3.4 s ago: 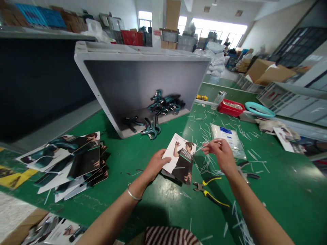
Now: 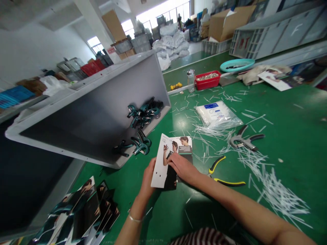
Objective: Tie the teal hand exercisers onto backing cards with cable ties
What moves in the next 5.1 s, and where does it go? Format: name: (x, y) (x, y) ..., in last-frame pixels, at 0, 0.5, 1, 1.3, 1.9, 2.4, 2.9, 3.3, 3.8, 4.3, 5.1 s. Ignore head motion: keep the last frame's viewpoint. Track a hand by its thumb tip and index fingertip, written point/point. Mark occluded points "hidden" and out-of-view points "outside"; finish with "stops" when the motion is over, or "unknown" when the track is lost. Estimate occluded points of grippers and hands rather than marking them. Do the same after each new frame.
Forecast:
printed backing card: (167, 163) (171, 164) (167, 157) (184, 168) (186, 174) (188, 171) (185, 174) (184, 177) (184, 180) (176, 167) (174, 162)
white cable tie: hidden hidden (208, 131) (190, 140) (181, 154) (179, 150) (173, 155) (172, 161) (172, 168) (166, 168) hidden
left hand: (162, 166)/(160, 158) (165, 170)/(167, 163) (154, 164)/(154, 158) (167, 155)/(168, 155) (169, 155)/(171, 155) (167, 170)/(170, 173) (169, 168)/(173, 165) (169, 169)/(172, 164) (167, 171)/(167, 162) (159, 165)/(158, 164) (139, 153)/(138, 152)
right hand: (169, 163)/(168, 166) (196, 150)/(195, 150) (211, 131)/(210, 132) (186, 141)/(188, 141) (176, 158)/(175, 159) (177, 153)/(178, 153) (172, 158)/(171, 158) (172, 164)/(169, 162) (172, 171)/(170, 165) (179, 162)/(177, 163) (187, 155)/(185, 154)

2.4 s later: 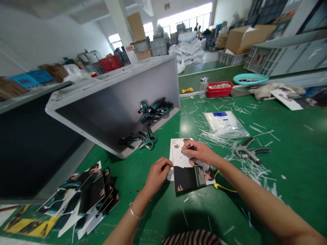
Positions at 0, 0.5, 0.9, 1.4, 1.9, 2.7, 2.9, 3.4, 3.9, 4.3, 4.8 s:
printed backing card: (191, 170) (188, 173) (187, 175) (187, 177) (181, 165) (178, 160) stops
teal hand exerciser: (150, 141) (150, 141) (150, 141) (150, 141) (150, 141) (148, 141) (151, 142) (184, 150) (180, 158) (182, 160) (183, 161)
white cable tie: (186, 149) (179, 153) (178, 158) (177, 165) (171, 164) hidden hidden hidden hidden hidden hidden
left hand: (172, 166)/(174, 169) (173, 164)/(178, 163) (173, 166)/(177, 162) (172, 167)/(172, 159) (165, 161)/(163, 160) (145, 147)/(145, 146) (150, 147)/(150, 147) (168, 161)/(169, 157) (169, 162)/(170, 155) (175, 152)/(178, 149) (182, 155)/(183, 156)
right hand: (184, 152)/(184, 152) (178, 156)/(176, 156) (177, 161)/(175, 159) (176, 168)/(175, 162) (185, 160)/(182, 160) (192, 155)/(189, 155) (183, 152)/(183, 144) (188, 155)/(187, 155) (186, 162)/(183, 156) (187, 164)/(186, 164) (187, 156)/(187, 158)

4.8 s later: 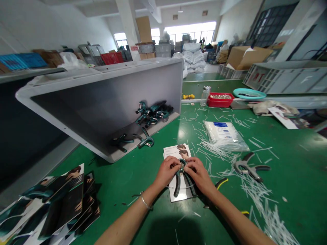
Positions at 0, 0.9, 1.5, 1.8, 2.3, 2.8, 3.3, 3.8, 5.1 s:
left hand: (181, 166)/(181, 167) (181, 168)/(182, 169) (182, 169)/(182, 173) (185, 189)/(184, 182) unknown
right hand: (186, 168)/(185, 171) (182, 174)/(182, 176) (184, 169)/(182, 165) (183, 166)/(182, 166) (182, 181)/(177, 181) (183, 181)/(180, 182) (183, 181)/(183, 185) (182, 181)/(185, 185) (179, 185)/(178, 187)

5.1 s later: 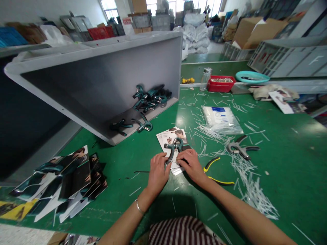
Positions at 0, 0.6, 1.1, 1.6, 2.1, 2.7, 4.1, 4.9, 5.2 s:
printed backing card: (174, 149) (176, 156) (176, 152) (176, 153) (170, 144) (164, 141) (47, 166) stops
printed backing card: hidden hidden hidden hidden hidden (182, 172) (182, 172) (173, 142) (167, 155)
teal hand exerciser: (176, 148) (178, 153) (178, 152) (178, 151) (167, 143) (161, 135) (50, 160) stops
yellow-handled cutting pliers: (209, 173) (210, 168) (197, 162) (187, 154) (187, 164) (176, 168) (207, 171) stops
white cable tie: hidden hidden hidden hidden hidden hidden hidden (208, 138) (185, 141)
left hand: (172, 165)/(172, 161) (172, 153)/(171, 149) (171, 154)/(169, 149) (171, 154)/(169, 149) (162, 147)/(160, 145) (160, 147)/(153, 143) unknown
right hand: (176, 162)/(175, 164) (215, 173)/(212, 170) (200, 167)/(192, 156) (192, 157)/(185, 146) (188, 170)/(185, 161) (175, 172)/(176, 159) (210, 146)/(208, 146) (208, 129)/(209, 131) (181, 142)/(182, 143)

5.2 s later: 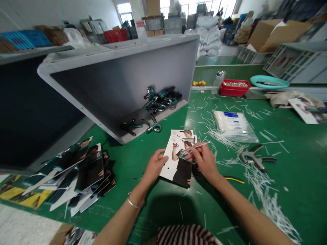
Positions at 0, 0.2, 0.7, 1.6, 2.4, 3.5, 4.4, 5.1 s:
printed backing card: (177, 159) (176, 160) (174, 154) (174, 157) (174, 159) (172, 159) (179, 155) (189, 172)
white cable tie: (197, 146) (193, 150) (189, 152) (180, 154) (176, 155) (174, 158) hidden hidden
white cable tie: hidden hidden hidden hidden hidden hidden (215, 120) (197, 160)
left hand: (171, 156)/(168, 151) (170, 156)/(167, 151) (166, 149)/(167, 147) (167, 169)/(171, 164) (169, 164)/(169, 166) (166, 157)/(165, 151) (163, 155)/(164, 151) (175, 156)/(177, 152)
right hand: (192, 147)/(193, 148) (188, 151)/(189, 151) (183, 152)/(181, 153) (181, 155)/(179, 154) (179, 156)/(176, 156) (176, 158)/(175, 160) (214, 119)/(215, 123) (192, 154)/(190, 152)

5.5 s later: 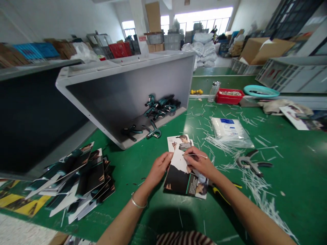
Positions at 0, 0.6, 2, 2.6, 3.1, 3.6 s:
printed backing card: (186, 174) (186, 179) (180, 163) (176, 160) stops
teal hand exerciser: (154, 131) (154, 131) (154, 131) (153, 131) (174, 153) (178, 155)
white cable tie: (196, 156) (182, 157) (171, 164) hidden hidden hidden
left hand: (174, 158)/(177, 158) (166, 172)/(170, 172) (164, 162)/(161, 162) (168, 179)/(167, 173) (165, 152)/(173, 143) (171, 155)/(175, 148)
right hand: (186, 157)/(185, 157) (181, 160)/(180, 160) (183, 160)/(181, 161) (159, 135)/(157, 134) (180, 144)/(177, 148) (180, 160)/(182, 150)

